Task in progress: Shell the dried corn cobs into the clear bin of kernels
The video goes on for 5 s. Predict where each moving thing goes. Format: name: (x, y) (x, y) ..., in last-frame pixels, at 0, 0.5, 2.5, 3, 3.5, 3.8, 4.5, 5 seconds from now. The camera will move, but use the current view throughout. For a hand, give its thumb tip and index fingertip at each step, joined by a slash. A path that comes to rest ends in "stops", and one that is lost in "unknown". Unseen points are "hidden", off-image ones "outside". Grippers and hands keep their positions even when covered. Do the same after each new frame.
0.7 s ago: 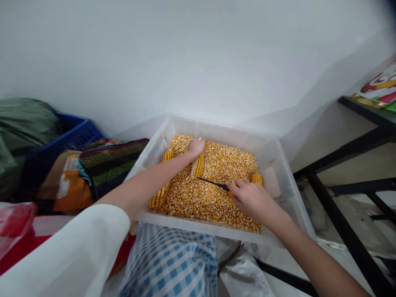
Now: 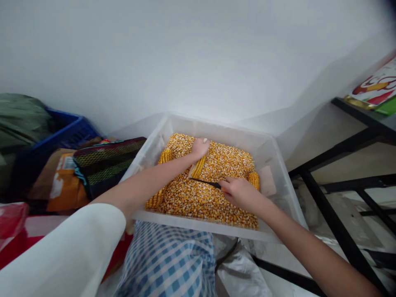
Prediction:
dried yellow corn cob: (198, 167) (194, 162) hidden (193, 161) stops

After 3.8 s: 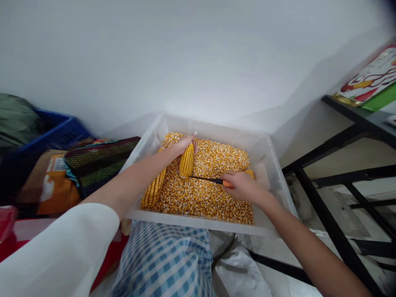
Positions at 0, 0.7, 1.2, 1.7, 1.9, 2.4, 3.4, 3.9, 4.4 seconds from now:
screwdriver with orange and black handle: (215, 181) (212, 183) (211, 184) (214, 182) (214, 181) (211, 182) (211, 182) (197, 185) (211, 177)
left hand: (198, 133)/(197, 142) (198, 135)/(197, 142) (198, 137)/(195, 143) (199, 136)/(196, 143) (199, 136)/(196, 143) (205, 139)/(201, 146) unknown
right hand: (226, 186)/(222, 183) (223, 189)/(221, 187) (222, 188)/(220, 187) (225, 187)/(221, 183) (224, 186)/(220, 183) (222, 187)/(220, 185) (222, 187)/(220, 185) (207, 188)/(205, 187) (222, 179)/(223, 181)

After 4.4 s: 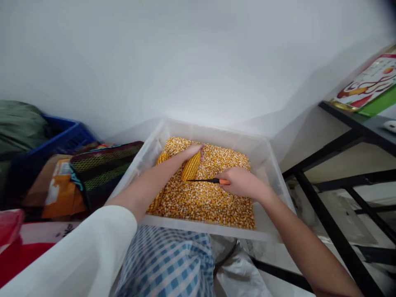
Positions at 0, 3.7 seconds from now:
right hand: (223, 183)/(224, 185) (217, 180)/(217, 181)

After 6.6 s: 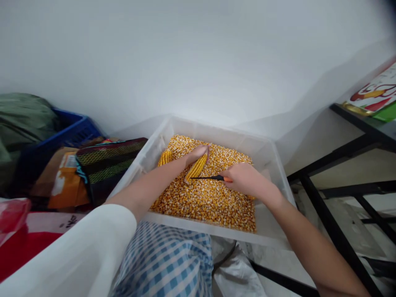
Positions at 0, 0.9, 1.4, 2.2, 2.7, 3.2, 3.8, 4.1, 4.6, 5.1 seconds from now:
screwdriver with orange and black handle: (217, 178) (214, 180) (212, 182) (216, 178) (216, 185) (218, 181) (216, 184) (215, 184) (212, 187) (209, 191)

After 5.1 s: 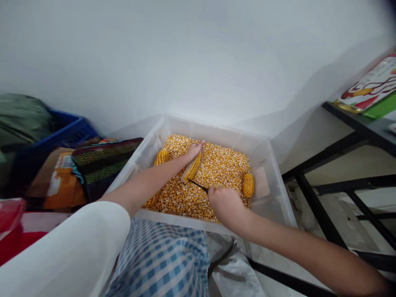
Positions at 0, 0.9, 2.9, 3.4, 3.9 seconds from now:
dried yellow corn cob: (192, 167) (192, 168) (193, 167) (196, 171) (194, 142)
screwdriver with orange and black handle: (205, 189) (218, 177) (217, 175) (210, 177) (192, 178)
left hand: (204, 142)/(204, 152) (205, 144)/(206, 152) (206, 145)/(205, 152) (216, 151)/(211, 158) (192, 109)/(194, 119)
right hand: (217, 197)/(215, 195) (226, 180)/(231, 180) (221, 179)/(226, 176) (216, 179)/(219, 176) (210, 162)/(210, 162)

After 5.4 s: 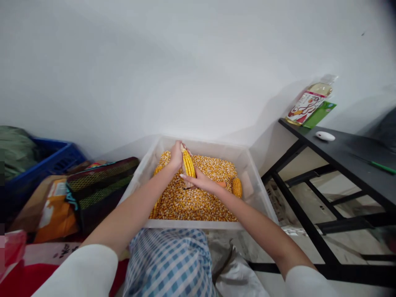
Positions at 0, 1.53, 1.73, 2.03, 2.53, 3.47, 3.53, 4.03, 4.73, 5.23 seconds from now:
dried yellow corn cob: (188, 164) (191, 168) (192, 166) (196, 167) (196, 172) (196, 174) (196, 174) (198, 175) stops
right hand: (183, 179)/(186, 170) (189, 171)/(189, 169) (186, 173)/(189, 168) (197, 161)/(190, 166) (194, 170)/(189, 168) (190, 170)/(189, 167) (192, 167)/(189, 167) (193, 166)/(188, 167) (199, 160)/(189, 166) (203, 156)/(190, 164)

